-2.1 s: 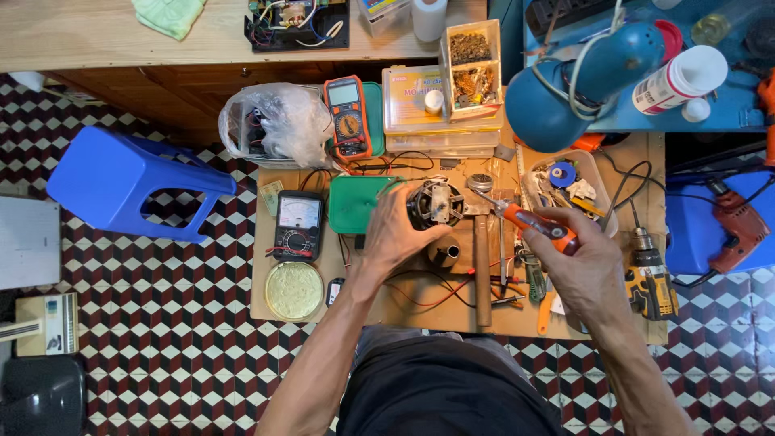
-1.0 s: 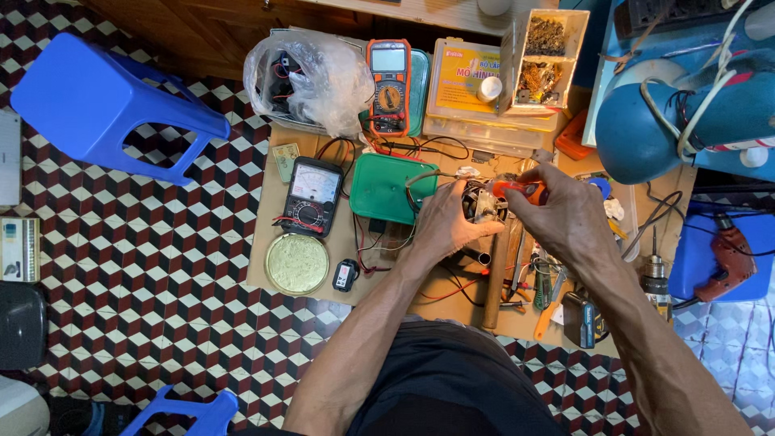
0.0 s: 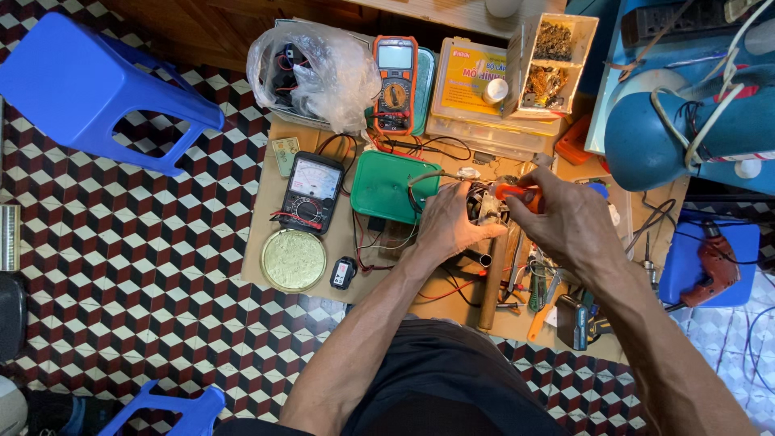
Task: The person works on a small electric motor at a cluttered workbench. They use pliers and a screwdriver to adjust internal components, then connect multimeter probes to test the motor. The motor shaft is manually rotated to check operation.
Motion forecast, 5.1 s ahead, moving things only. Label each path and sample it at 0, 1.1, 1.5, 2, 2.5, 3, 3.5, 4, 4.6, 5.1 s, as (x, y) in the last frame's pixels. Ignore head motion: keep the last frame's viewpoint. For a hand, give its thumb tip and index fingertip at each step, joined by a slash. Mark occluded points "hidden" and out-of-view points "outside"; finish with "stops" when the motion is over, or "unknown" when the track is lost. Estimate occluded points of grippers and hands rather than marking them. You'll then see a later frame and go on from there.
orange-handled screwdriver: (510, 191) (505, 181) (504, 183) (503, 182) (507, 185) (512, 205) (575, 220) (549, 236) (550, 235) (546, 230)
left hand: (502, 235)/(469, 176) (503, 243)/(476, 173) (503, 242)/(476, 179) (501, 241)/(473, 181) (500, 243)/(473, 178) (505, 250)/(479, 182) (499, 240)/(473, 182) (504, 231)/(480, 183) (505, 231)/(478, 189) (500, 232)/(474, 176)
right hand: (511, 203)/(527, 192) (510, 190)/(503, 169) (503, 196)/(499, 170) (494, 194)/(496, 171) (498, 196)/(508, 178) (507, 213)/(517, 198) (577, 227)/(581, 219) (551, 245)/(552, 237) (550, 243)/(549, 235) (556, 226)/(550, 240)

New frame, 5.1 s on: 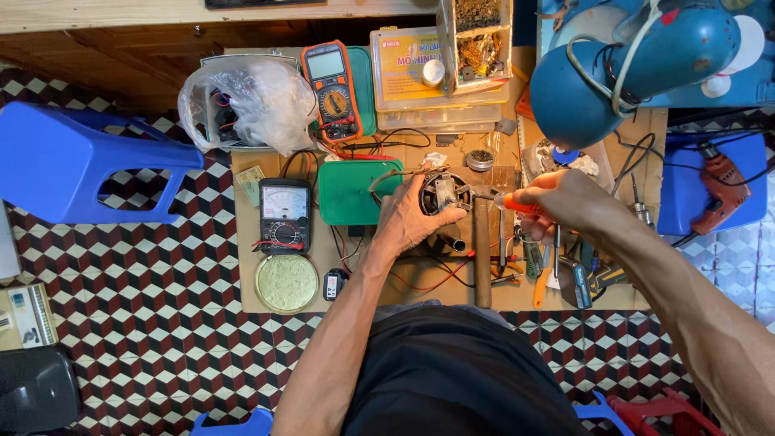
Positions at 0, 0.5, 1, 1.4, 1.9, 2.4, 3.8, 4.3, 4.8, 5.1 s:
orange-handled screwdriver: (509, 201) (501, 201) (492, 198) (491, 187) (483, 181) (484, 180) (481, 186) (498, 175) (470, 228) (472, 229)
left hand: (463, 215)/(428, 162) (461, 215)/(426, 165) (458, 218)/(419, 161) (453, 210)/(419, 157) (454, 208)/(425, 157) (455, 211)/(421, 154) (452, 208)/(418, 149) (438, 231)/(430, 154) (448, 228)/(423, 154) (446, 226)/(425, 155)
right hand: (516, 195)/(516, 210) (493, 208)/(508, 194) (502, 210)/(495, 196) (488, 193)/(498, 191) (480, 185)/(492, 189) (479, 187)/(501, 194) (474, 183)/(493, 201) (493, 180)/(516, 178) (472, 236)/(474, 225) (472, 238)/(474, 225)

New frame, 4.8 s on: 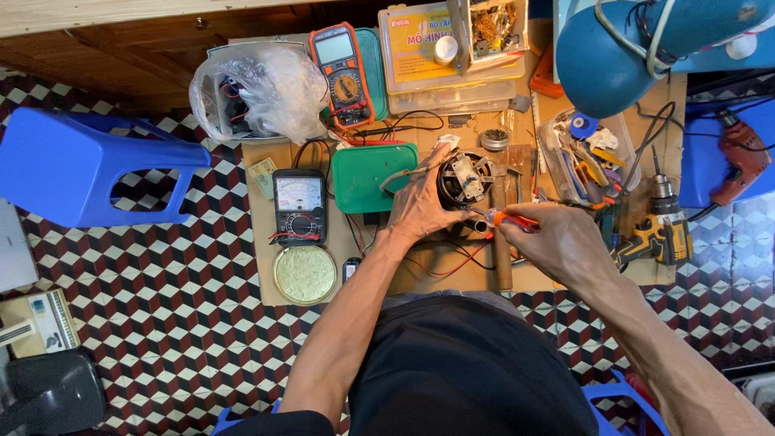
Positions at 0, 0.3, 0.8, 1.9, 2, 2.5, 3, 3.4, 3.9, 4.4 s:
orange-handled screwdriver: (503, 218) (504, 219) (504, 217) (496, 208) (492, 207) (486, 212) (474, 213) stops
left hand: (475, 218)/(448, 143) (472, 217)/(449, 144) (476, 215)/(450, 143) (476, 213)/(449, 141) (475, 217)/(448, 138) (468, 204)/(450, 146) (465, 200)/(445, 144) (462, 203)/(444, 148) (455, 205)/(445, 147) (452, 206)/(446, 150)
right hand: (505, 226)/(506, 214) (504, 228)/(505, 215) (504, 226)/(505, 212) (488, 211)/(505, 214) (481, 211)/(498, 197) (487, 225)/(483, 205) (481, 231)/(477, 203) (480, 223)/(483, 204) (474, 220)/(487, 206) (473, 220)/(487, 210)

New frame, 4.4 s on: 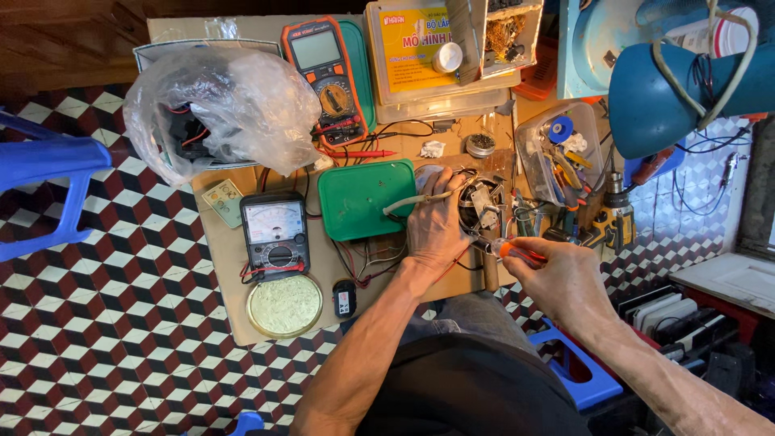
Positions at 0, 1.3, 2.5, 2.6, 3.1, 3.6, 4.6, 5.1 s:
small electric motor: (481, 207) (459, 214) (511, 231) (513, 228) (531, 218) (531, 213) stops
orange-handled screwdriver: (507, 249) (546, 179) stops
left hand: (465, 231)/(462, 177) (489, 230)/(446, 200) (512, 232)/(498, 216) (514, 232)/(499, 215) (533, 219)/(520, 206) (534, 214)/(517, 201) (538, 211)/(515, 200) (552, 216)/(508, 196)
right hand: (507, 259)/(515, 244) (577, 217)/(557, 204) (575, 242)/(558, 253) (575, 248)/(566, 241) (605, 224)/(572, 222) (578, 220)/(559, 222) (567, 223)/(560, 221) (562, 201)/(546, 217)

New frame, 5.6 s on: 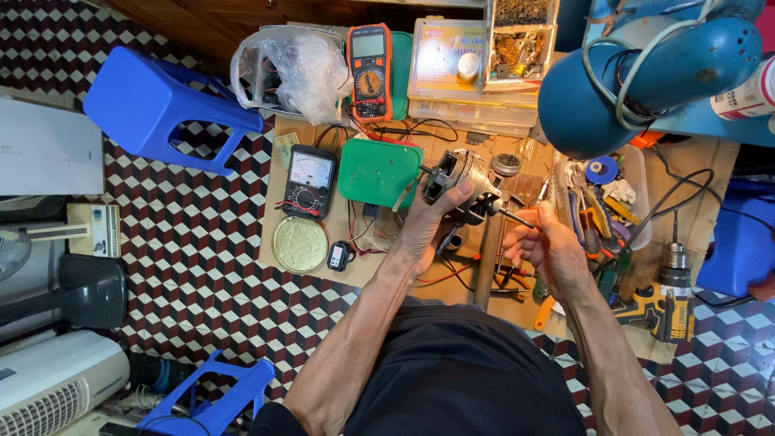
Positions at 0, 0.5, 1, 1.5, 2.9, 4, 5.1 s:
left hand: (463, 192)/(449, 177) (464, 189)/(448, 176) (462, 184)/(449, 171) (441, 175)/(455, 178) (435, 169)/(455, 173) (421, 168)/(448, 171) (419, 161)/(451, 166)
right hand: (544, 210)/(519, 223) (531, 215)/(518, 228) (533, 210)/(520, 223) (532, 197)/(521, 224) (504, 214)/(506, 232) (495, 202)/(500, 191) (493, 203)/(497, 194)

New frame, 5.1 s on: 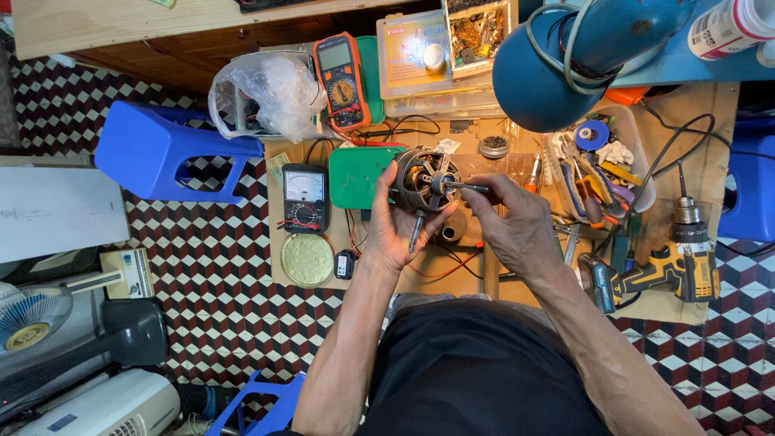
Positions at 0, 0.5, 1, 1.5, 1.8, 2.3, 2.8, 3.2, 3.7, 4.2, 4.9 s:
small electric motor: (425, 182) (443, 168) (453, 157) (455, 154) (456, 155) (453, 159) stops
left hand: (389, 166)/(426, 163) (414, 147)/(450, 151) (415, 133)/(461, 139) (426, 131)/(463, 139) (425, 132)/(463, 140) (424, 135)/(461, 144) (424, 136)/(463, 145) stops
right hand: (467, 196)/(471, 185) (476, 182)/(486, 167) (490, 170)/(500, 159) (491, 165)/(500, 155) (491, 167)/(500, 153) (489, 170)/(498, 158) stops

